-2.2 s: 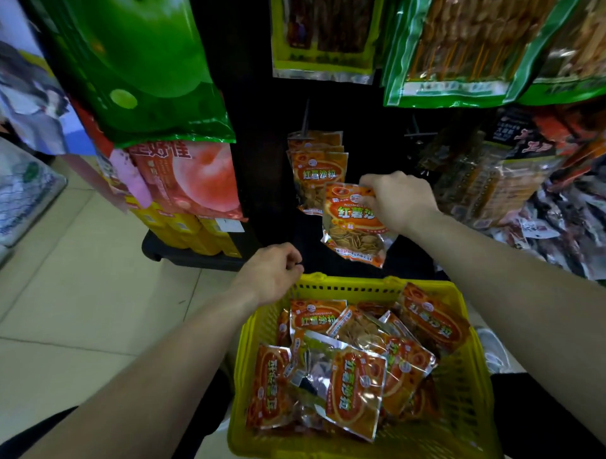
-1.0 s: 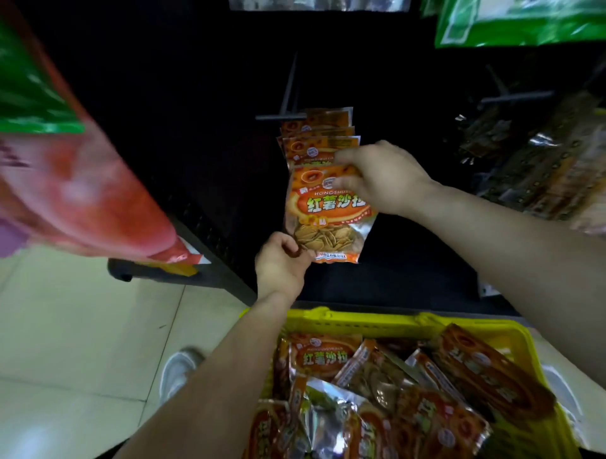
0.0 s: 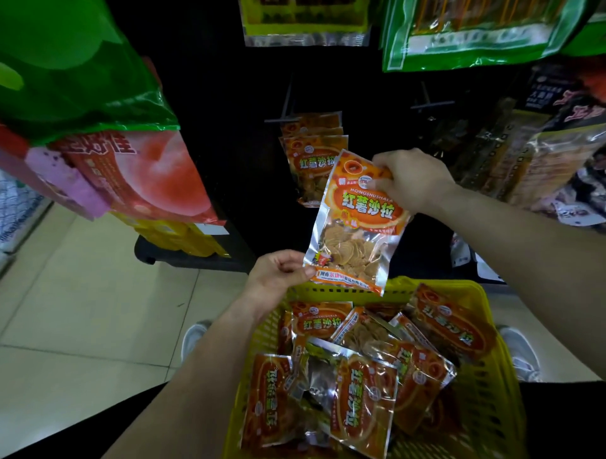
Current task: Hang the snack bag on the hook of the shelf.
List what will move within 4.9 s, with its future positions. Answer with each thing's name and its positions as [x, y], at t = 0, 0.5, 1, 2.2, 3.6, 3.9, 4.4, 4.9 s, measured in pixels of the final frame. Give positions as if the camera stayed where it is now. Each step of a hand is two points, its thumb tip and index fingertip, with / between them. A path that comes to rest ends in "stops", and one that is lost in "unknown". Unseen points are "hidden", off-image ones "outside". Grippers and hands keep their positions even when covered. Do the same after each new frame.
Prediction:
orange snack bag: [357, 222] [327, 201] [312, 193] [310, 186] stops
orange snack bag: [347, 395] [347, 395] [347, 395] [347, 395] [336, 369] [322, 339] [353, 341] [358, 347]
orange snack bag: [402, 364] [402, 364] [402, 364] [402, 364] [402, 364] [402, 364] [402, 364] [414, 392]
left hand: [316, 272]/[309, 265] [290, 256]/[277, 243] [315, 233]/[310, 217] [307, 244]/[301, 222] [309, 362]/[297, 361] [322, 362]/[310, 363] [343, 355]/[338, 341] [372, 357]/[356, 302]
right hand: [364, 184]/[370, 179] [329, 170]/[330, 156] [307, 169]/[305, 153] [366, 223]/[375, 193] [389, 379]/[407, 338] [359, 350]/[358, 349] [365, 343]/[373, 354] [397, 353]/[382, 352]

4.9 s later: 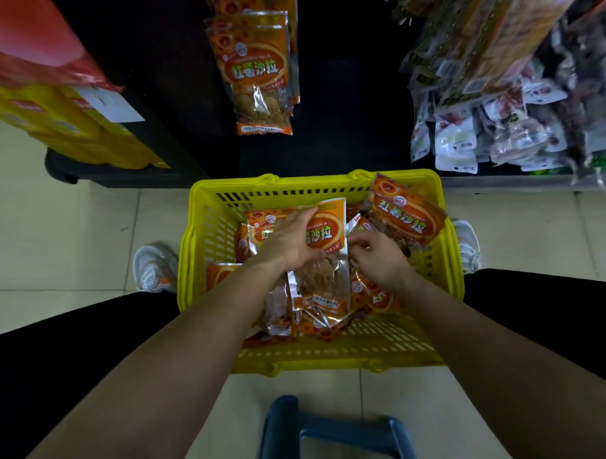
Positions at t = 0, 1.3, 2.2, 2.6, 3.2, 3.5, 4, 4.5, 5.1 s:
orange snack bag: [319, 254] [317, 221] [291, 178] [287, 149] [296, 166] [291, 161] [300, 167] [299, 155] [294, 92]
orange snack bag: [369, 284] [416, 232] [319, 147] [294, 140] [300, 159] [295, 156] [303, 163] [300, 151] [294, 90]
left hand: [329, 254]/[313, 205] [309, 207]/[289, 199] [287, 104]/[276, 98] [262, 65]/[256, 67] [234, 49]/[250, 81] [227, 42]/[243, 89] [256, 83]/[255, 69] [260, 99]/[248, 88] [258, 151]/[250, 139]
right hand: [353, 247]/[338, 248] [395, 188]/[395, 188] [336, 111]/[350, 105] [319, 81]/[332, 93] [340, 87]/[339, 74] [337, 84]/[332, 79] [333, 94]/[331, 88] [302, 106]/[314, 100] [292, 56]/[292, 40]

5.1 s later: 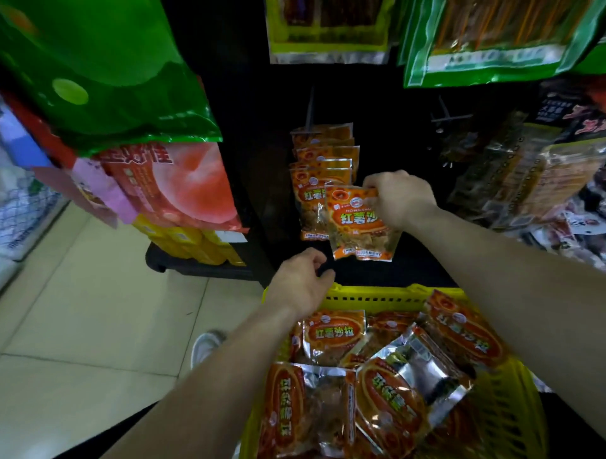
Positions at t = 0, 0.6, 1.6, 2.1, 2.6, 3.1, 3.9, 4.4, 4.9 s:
orange snack bag: [362, 222] [322, 215] [319, 209] stops
orange snack bag: [363, 221] [322, 214] [321, 207] stops
orange snack bag: [308, 409] [308, 409] [308, 409] [311, 410] [321, 391] [329, 377] [344, 343] [319, 347] [316, 342]
orange snack bag: [409, 390] [409, 390] [409, 390] [409, 390] [409, 390] [409, 390] [409, 390] [395, 381] [396, 379]
left hand: [332, 268]/[323, 256] [329, 248]/[326, 227] [335, 340]/[321, 308] [326, 381]/[316, 355] [332, 367]/[331, 366] [347, 372]/[345, 371] [331, 323]/[325, 331] [314, 327]/[314, 336] [309, 324]/[309, 331]
right hand: [363, 199]/[362, 187] [321, 193]/[322, 171] [419, 323]/[424, 283] [393, 400]/[392, 364] [362, 387]/[362, 345] [368, 395]/[365, 352] [407, 368]/[405, 349] [357, 420]/[372, 388] [377, 403]/[381, 408]

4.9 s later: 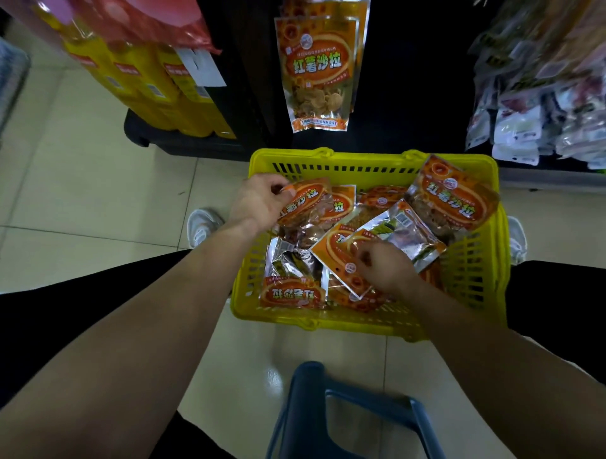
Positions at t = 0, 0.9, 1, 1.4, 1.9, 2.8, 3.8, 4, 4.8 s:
orange snack bag: [305, 210] [352, 260] [354, 250] [334, 140] [350, 104] [397, 114] [407, 104] [405, 106] [363, 142]
orange snack bag: [379, 248] [488, 243] [475, 223] [432, 117] [425, 126] [400, 124] [405, 112] [403, 113] [363, 147]
left hand: [297, 185]/[296, 191] [368, 160]/[382, 179] [371, 152]/[382, 173] [360, 105]/[371, 101] [338, 65]/[348, 59] [344, 60]/[350, 37] [338, 60]/[335, 42] [339, 62]/[335, 38] [333, 96]/[335, 75]
right hand: [358, 262]/[361, 266] [471, 129]/[475, 133] [460, 110]/[467, 112] [432, 58]/[440, 57] [428, 65]/[457, 28] [445, 56]/[454, 55] [451, 39]/[472, 60] [449, 42]/[468, 61] [362, 127]/[358, 104]

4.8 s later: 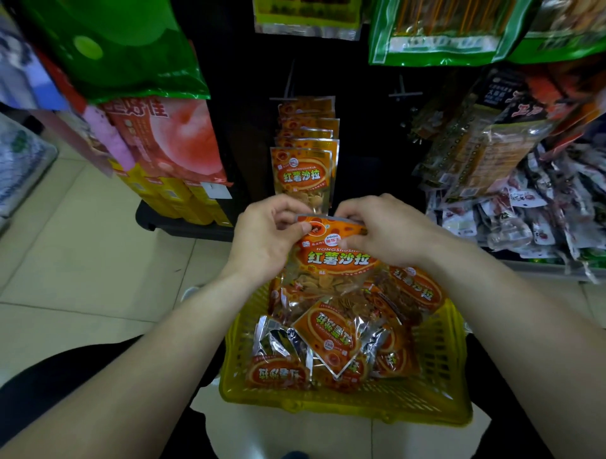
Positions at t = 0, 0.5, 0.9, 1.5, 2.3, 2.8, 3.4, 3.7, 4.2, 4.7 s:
orange snack bag: [331, 257] [319, 194] [303, 198] [296, 196] [303, 192] stops
orange snack bag: [332, 259] [318, 196] [302, 200] [296, 197] [303, 193] stops
orange snack bag: [335, 331] [335, 331] [335, 331] [335, 331] [335, 331] [335, 331] [335, 331] [336, 328] [324, 325] [319, 311]
left hand: [311, 222]/[312, 212] [261, 231]/[257, 218] [274, 229]/[275, 224] [300, 218]/[303, 212] [309, 216]/[304, 195] [302, 228]/[301, 214] [319, 319]/[311, 298] [321, 322]/[317, 303] [305, 301]/[314, 293] [302, 309]/[299, 295]
right hand: [332, 242]/[329, 228] [327, 173]/[323, 157] [300, 180]/[296, 165] [294, 178]/[289, 166] [321, 179]/[322, 159] [341, 197]/[349, 165] [379, 319]/[385, 300] [353, 335]/[358, 307] [327, 317]/[316, 284] [337, 311]/[335, 309]

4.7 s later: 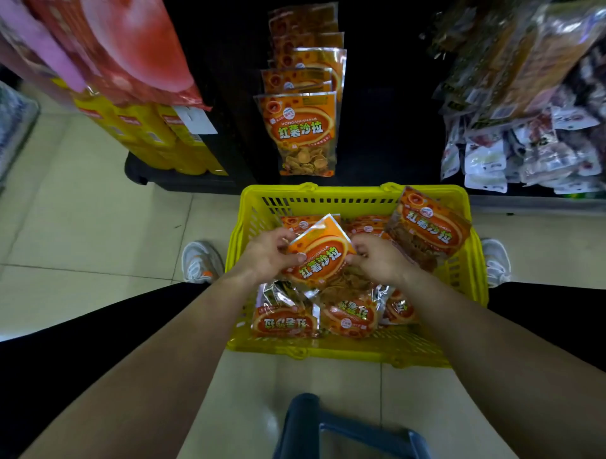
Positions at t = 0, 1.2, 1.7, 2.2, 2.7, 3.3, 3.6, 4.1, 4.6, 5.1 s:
orange snack bag: [325, 260] [300, 213] [302, 184] [351, 144] [361, 156] [358, 168] [357, 157] [337, 155] [311, 105] [293, 131]
orange snack bag: [426, 227] [427, 245] [374, 177] [375, 149] [362, 168] [357, 175] [356, 165] [338, 162] [315, 111] [296, 136]
left hand: [305, 257]/[301, 243] [298, 198]/[300, 197] [319, 150]/[333, 146] [334, 108]/[347, 107] [330, 107]/[340, 91] [319, 98]/[333, 84] [322, 97]/[335, 85] [320, 112]/[333, 102] [263, 165]/[258, 145] [281, 179]/[280, 163]
right hand: [343, 258]/[341, 256] [435, 207]/[432, 211] [384, 133]/[365, 104] [380, 105]/[393, 103] [389, 108]/[402, 97] [398, 96]/[404, 107] [397, 99]/[401, 107] [342, 135]/[349, 133] [317, 75]/[317, 69] [291, 93]/[289, 91]

